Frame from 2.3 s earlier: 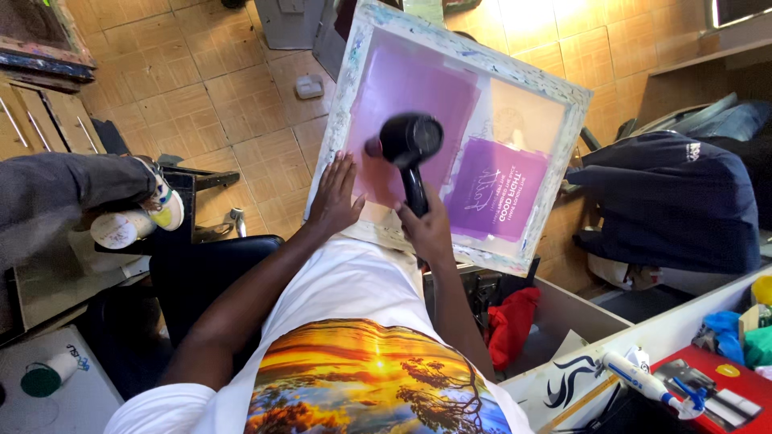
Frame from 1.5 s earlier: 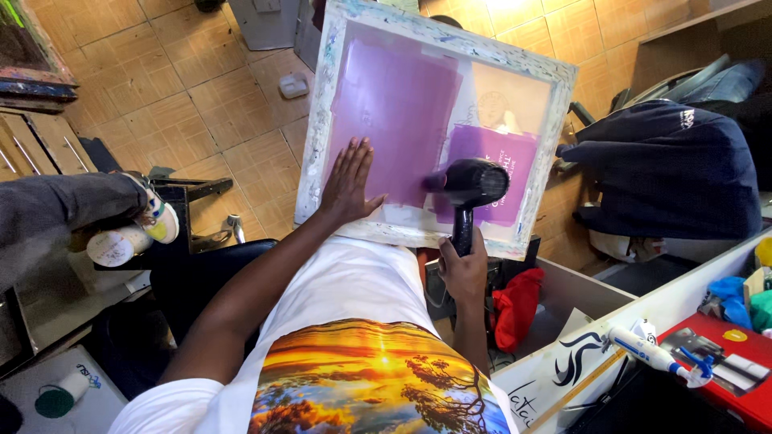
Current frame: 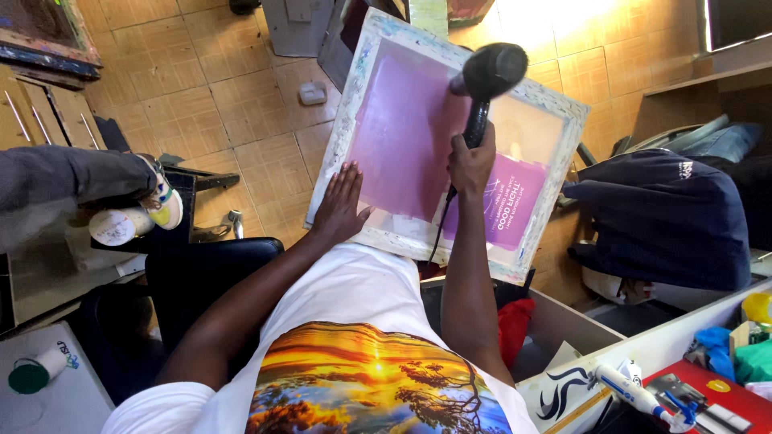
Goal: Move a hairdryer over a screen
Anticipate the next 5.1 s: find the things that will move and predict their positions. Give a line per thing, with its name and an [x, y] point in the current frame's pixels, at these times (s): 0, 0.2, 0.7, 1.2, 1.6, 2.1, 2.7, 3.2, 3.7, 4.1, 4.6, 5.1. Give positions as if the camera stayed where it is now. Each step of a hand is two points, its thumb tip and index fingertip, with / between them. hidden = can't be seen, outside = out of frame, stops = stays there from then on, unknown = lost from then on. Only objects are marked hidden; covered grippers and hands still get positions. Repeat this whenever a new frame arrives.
black hairdryer: [489, 78] [464, 62] [401, 80] [413, 173] [457, 200] [494, 212] [513, 129] [457, 63] [412, 42] [399, 115] [429, 189] [497, 197]
left hand: [374, 210]/[362, 174] [376, 214]/[368, 178] [376, 228]/[379, 206] [340, 196]/[344, 179] [382, 196]/[380, 169] [392, 197]/[378, 159] [387, 211]/[378, 171] [384, 216]/[378, 178] [379, 212]/[374, 174] [372, 197]/[351, 161] [378, 214]/[364, 165] [393, 219]/[386, 173]
right hand: [456, 137]/[465, 128] [438, 123]/[447, 114] [387, 145]/[395, 138] [400, 229]/[408, 223] [434, 250]/[440, 244] [459, 256]/[466, 251] [468, 175]/[480, 175] [432, 128]/[446, 110] [394, 105]/[403, 95] [387, 180]/[395, 172] [416, 246]/[421, 234] [463, 243]/[470, 240]

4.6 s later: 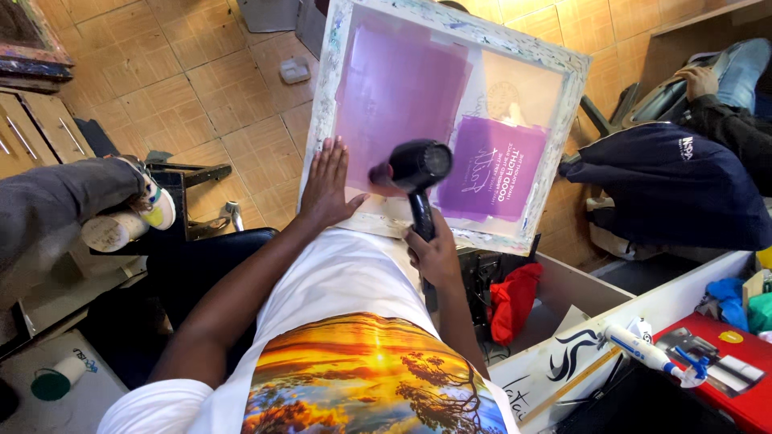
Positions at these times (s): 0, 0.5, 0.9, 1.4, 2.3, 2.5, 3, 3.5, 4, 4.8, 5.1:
black hairdryer: [416, 170] [490, 172] [504, 110] [498, 50] [394, 42] [402, 90] [443, 160] [492, 177] [507, 127] [431, 20] [399, 22]
left hand: [368, 199]/[347, 149] [384, 202]/[371, 154] [381, 203]/[369, 158] [382, 151]/[379, 120] [374, 154]/[378, 136] [364, 154]/[366, 130] [356, 128]/[371, 115] [396, 140]/[394, 133] [392, 178]/[391, 149] [364, 210]/[371, 186] [362, 212]/[370, 190]
right hand: [407, 231]/[412, 218] [457, 223]/[464, 220] [468, 161]/[479, 164] [463, 117]/[476, 108] [379, 118]/[388, 112] [388, 160]/[397, 155] [421, 219]/[430, 212] [457, 227]/[463, 224] [467, 178]/[477, 178] [409, 90]/[417, 80] [385, 100]/[393, 91]

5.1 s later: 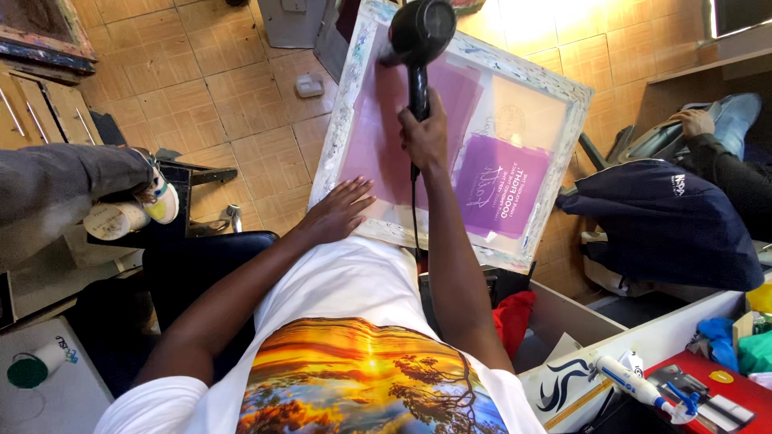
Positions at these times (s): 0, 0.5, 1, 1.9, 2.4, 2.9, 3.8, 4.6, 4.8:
black hairdryer: [419, 40] [422, 140] [494, 192] [730, 307] [526, 157] [488, 109] [422, 172] [491, 185] [482, 165]
wood-framed printing screen with purple patches: [451, 134] [455, 135] [460, 139] [591, 114] [465, 91] [404, 79] [406, 85] stops
left hand: [366, 218]/[376, 197] [373, 195]/[374, 165] [374, 224]/[401, 206] [487, 109]/[588, 65] unknown
right hand: [400, 110]/[407, 102] [406, 199]/[417, 194] [458, 241]/[469, 238] [579, 323]/[636, 308] [471, 198]/[481, 189] [444, 164]/[453, 165] [406, 223]/[413, 215] [453, 220]/[463, 224] [445, 207]/[456, 210]

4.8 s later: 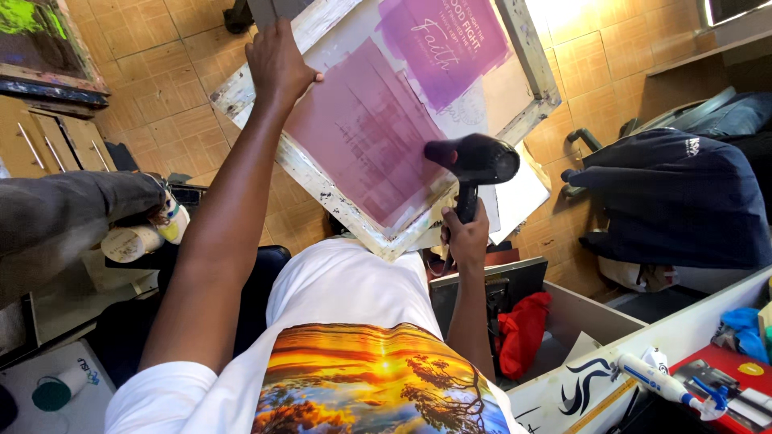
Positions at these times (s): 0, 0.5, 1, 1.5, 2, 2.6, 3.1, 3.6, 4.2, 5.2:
black hairdryer: [478, 164] [456, 119] [424, 69] [486, 82] [477, 77] [442, 129] [464, 167] [516, 179] [473, 169] [459, 65]
wood-framed printing screen with purple patches: [396, 96] [395, 97] [392, 96] [424, 101] [428, 96] [424, 97] stops
left hand: [325, 78]/[288, 34] [325, 74]/[287, 32] [322, 60]/[293, 35] [354, 44]/[344, 3] [368, 26]/[351, 6] [328, 12]/[330, 16] [345, 41]/[318, 19] [348, 51]/[316, 19] [347, 61]/[316, 20] [342, 72]/[314, 21]
right hand: [444, 207]/[456, 209] [421, 171]/[434, 170] [399, 134]/[411, 126] [448, 146]/[458, 139] [437, 135]/[448, 130] [415, 181]/[425, 173] [436, 214]/[449, 222] [476, 217]/[486, 222] [442, 217]/[456, 219] [426, 127]/[438, 122]

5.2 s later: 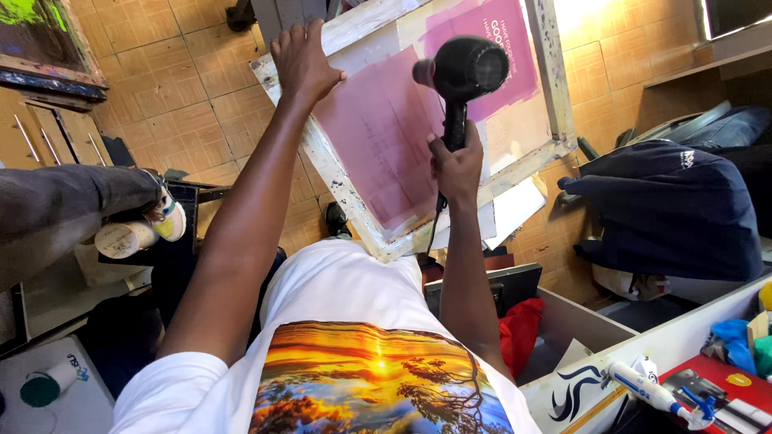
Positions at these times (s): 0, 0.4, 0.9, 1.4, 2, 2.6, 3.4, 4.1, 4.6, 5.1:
black hairdryer: [464, 75] [434, 92] [461, 188] [500, 188] [491, 176] [485, 158] [441, 64] [480, 189] [493, 180] [487, 138]
left hand: [347, 76]/[321, 25] [348, 58]/[320, 26] [350, 70]/[323, 26] [344, 74]/[322, 25] [344, 75]/[319, 24] [346, 74]/[324, 24] [345, 75]/[322, 24] [351, 53]/[323, 27] [352, 79]/[322, 27] [348, 85]/[321, 25]
right hand: [430, 134]/[442, 130] [406, 155]/[419, 149] [438, 237]/[450, 233] [465, 228]/[475, 231] [456, 219]/[468, 220] [448, 204]/[460, 199] [413, 128]/[428, 130] [447, 232]/[459, 236] [458, 221]/[469, 228] [453, 182]/[464, 189]

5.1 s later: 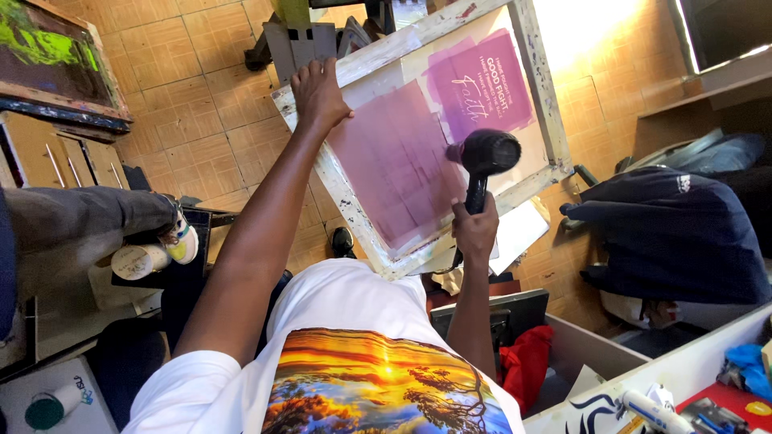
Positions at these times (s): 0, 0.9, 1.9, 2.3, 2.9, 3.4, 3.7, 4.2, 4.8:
black hairdryer: [486, 158] [416, 136] [499, 211] [485, 182] [436, 101] [418, 158] [456, 201] [502, 189] [459, 104]
left hand: [357, 114]/[333, 61] [359, 82]/[332, 62] [356, 87]/[332, 61] [353, 88]/[332, 61] [357, 82]/[333, 60] [353, 85]/[332, 62] [351, 92]/[333, 61] stops
right hand: [455, 200]/[466, 206] [398, 190]/[407, 182] [466, 249]/[476, 249] [449, 221]/[461, 226] [410, 155]/[423, 148] [401, 208]/[409, 200] [431, 246]/[445, 245] [463, 225]/[475, 229] [428, 154]/[441, 151]

